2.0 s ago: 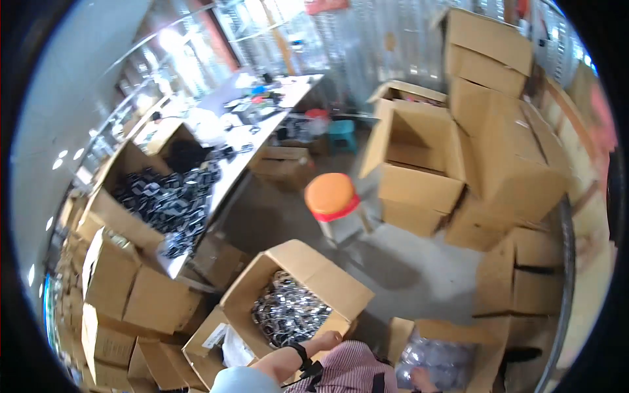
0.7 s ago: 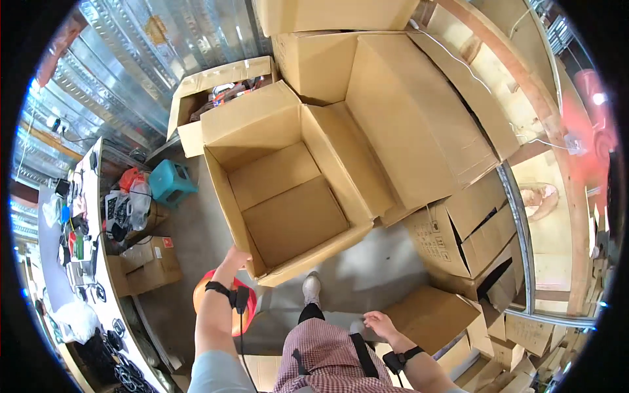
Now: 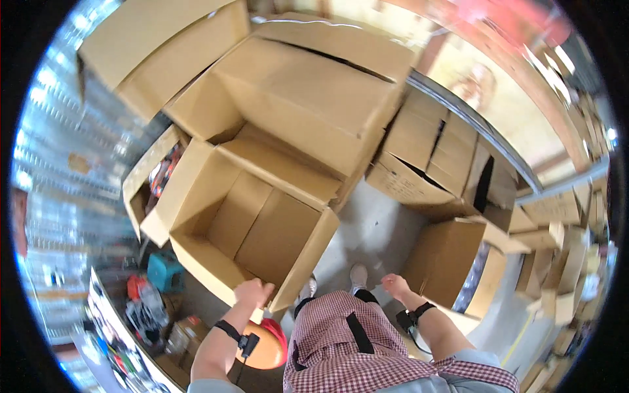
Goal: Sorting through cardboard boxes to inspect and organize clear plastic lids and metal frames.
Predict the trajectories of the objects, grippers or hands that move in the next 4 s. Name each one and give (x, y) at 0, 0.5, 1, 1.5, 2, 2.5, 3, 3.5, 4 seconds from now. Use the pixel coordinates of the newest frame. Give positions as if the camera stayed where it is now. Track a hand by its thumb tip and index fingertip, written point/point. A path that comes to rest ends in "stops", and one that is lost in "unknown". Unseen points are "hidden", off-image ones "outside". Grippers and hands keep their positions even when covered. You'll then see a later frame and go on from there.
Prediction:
empty cardboard box: (251, 231) (270, 243) (278, 252) (299, 260) (319, 261) (328, 268) (321, 261) (309, 262) (272, 248)
cardboard box of clear plastic lids: (462, 273) (462, 273) (462, 273) (462, 273) (457, 272) (449, 275) (449, 276) (421, 276) (384, 287)
left hand: (272, 292)/(257, 289) (292, 281)/(287, 274) (295, 270)/(287, 261) (297, 279)/(292, 270) (300, 284)/(297, 274) (306, 286)/(303, 276) (300, 281)/(298, 271) (298, 280)/(299, 273) (293, 271)/(294, 263)
right hand: (383, 283)/(381, 282) (349, 356)/(347, 354) (336, 363)/(335, 361) (433, 310)/(432, 305) (428, 277)/(431, 274) (414, 287)/(425, 282) (412, 286)/(414, 292) (370, 292)/(371, 292) (326, 310)/(336, 302)

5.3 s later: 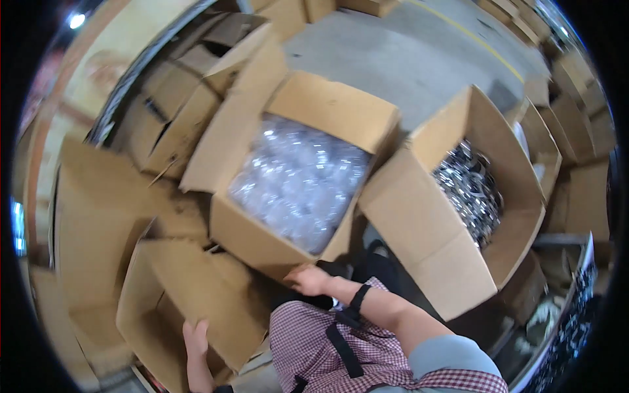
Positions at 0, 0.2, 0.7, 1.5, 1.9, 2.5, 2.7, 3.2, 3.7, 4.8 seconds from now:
orange and red round stool: hidden hidden (381, 375) (393, 382) (498, 346) (504, 348) stops
left hand: (205, 320)/(204, 310) (196, 324)/(195, 318) (212, 318)/(217, 320) (216, 300)/(212, 305) (226, 325)/(216, 328) (299, 376)/(291, 376) (322, 366)/(317, 365) outside outside outside
right hand: (293, 287)/(286, 279) (293, 306)/(286, 300) (390, 366)/(398, 366) (399, 359)/(392, 372) (475, 332)/(481, 330) (446, 327)/(449, 325) (459, 317)/(462, 315) (407, 312)/(404, 307) outside outside

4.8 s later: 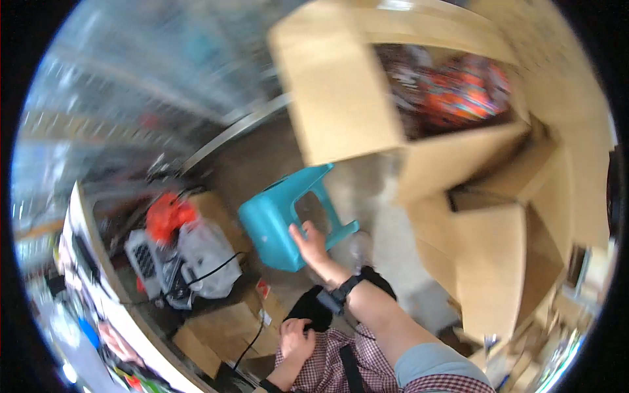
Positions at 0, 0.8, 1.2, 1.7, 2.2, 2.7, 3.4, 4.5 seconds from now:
empty cardboard box: (491, 260) (491, 260) (491, 260) (491, 260) (491, 260) (491, 260) (524, 263) (385, 329)
teal plastic stool: (290, 218) (426, 341) (438, 336) (436, 342) hidden hidden hidden hidden
left hand: (312, 331)/(309, 323) (392, 346)/(391, 339) (444, 351)/(444, 348) (439, 339)/(439, 336) (459, 326)/(459, 324) (459, 316)/(460, 314) (509, 312)/(524, 307) (412, 349)/(407, 345)
right hand: (290, 227)/(300, 231) (428, 338)/(412, 338) (440, 337)/(425, 336) (414, 334)/(407, 335) (397, 311)/(393, 307) (421, 309)/(419, 305) (473, 315)/(473, 309) (438, 310)/(442, 298)

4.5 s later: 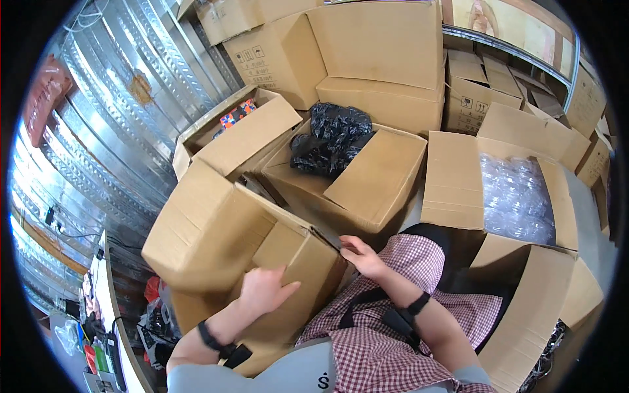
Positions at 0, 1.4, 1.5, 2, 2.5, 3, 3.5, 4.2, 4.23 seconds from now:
empty cardboard box: (246, 265) (313, 231) (314, 223) hidden hidden hidden (402, 265) stops
cardboard box of metal frames: (536, 329) (536, 329) (536, 329) (554, 332) (537, 356) stops
chrome metal frame: hidden hidden hidden hidden hidden (528, 365) (569, 293) (534, 268) (534, 270)
clear plastic lid: hidden hidden hidden hidden hidden hidden (502, 194) (522, 275) (521, 276)
left hand: (298, 287)/(282, 280) (394, 272)/(388, 268) (410, 280)/(404, 277) (391, 234)/(389, 236) (487, 208)/(484, 207) (503, 231)/(511, 208) (506, 196)/(505, 193) (530, 257)/(528, 249) (528, 260)/(527, 252)
right hand: (341, 251)/(340, 239) (539, 324)/(544, 318) (536, 311)/(551, 301) (538, 315)/(551, 320) (520, 350)/(536, 347) (527, 366)/(521, 370) (570, 311)/(570, 306) (550, 286)/(537, 276) (549, 287)/(536, 277)

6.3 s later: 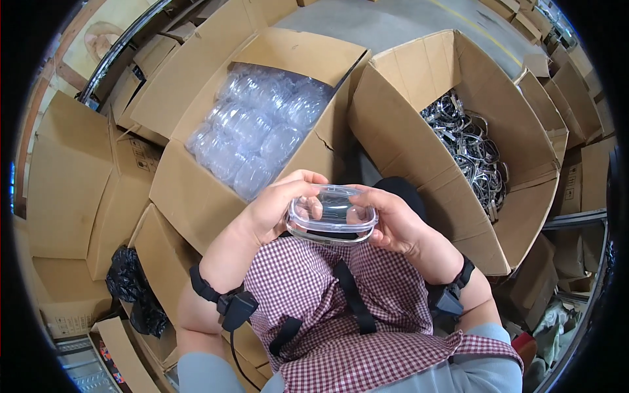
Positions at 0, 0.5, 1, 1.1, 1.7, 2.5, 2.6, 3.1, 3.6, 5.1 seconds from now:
chrome metal frame: (332, 218) (336, 201) (339, 206) (344, 208) (343, 216) (331, 207) (335, 205) (331, 197) stops
clear plastic lid: (332, 211) (336, 201) (339, 213) (344, 214) (342, 222) (330, 209) (334, 206) (331, 198) (328, 202) (326, 201)
left hand: (314, 188)/(323, 181) (315, 196)/(314, 198) (313, 205)/(316, 186) (317, 206)/(319, 186) (321, 213)/(312, 202) (310, 191)/(298, 188) (316, 189)/(304, 187) (311, 185)/(302, 182) (310, 185)/(297, 187) (310, 186)/(291, 193)
right hand: (358, 198)/(340, 193) (358, 202)/(350, 193) (361, 216)/(360, 200) (362, 218)/(363, 204) (363, 224)/(365, 212) (345, 201)/(347, 205) (347, 199)/(347, 203) (348, 194)/(344, 184) (345, 197)/(343, 191) (344, 199)/(346, 194)

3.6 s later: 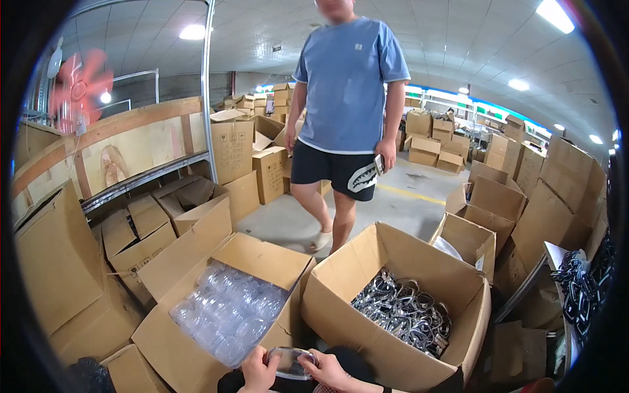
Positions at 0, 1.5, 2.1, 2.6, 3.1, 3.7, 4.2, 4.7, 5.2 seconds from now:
chrome metal frame: (292, 363) (291, 361) (275, 358) (275, 357) (273, 358) (264, 369) stops
clear plastic lid: (292, 364) (290, 363) (275, 358) (275, 357) (273, 358) (265, 370) stops
left hand: (278, 353)/(268, 355) (278, 354)/(264, 358) (253, 353)/(244, 357) (254, 352)/(248, 351) (252, 352)/(249, 356) (247, 361)/(242, 362) stops
right hand: (304, 359)/(302, 356) (304, 361)/(304, 358) (282, 351)/(280, 349) (282, 346)/(281, 350) (279, 346)/(279, 351) (268, 359)/(267, 363) stops

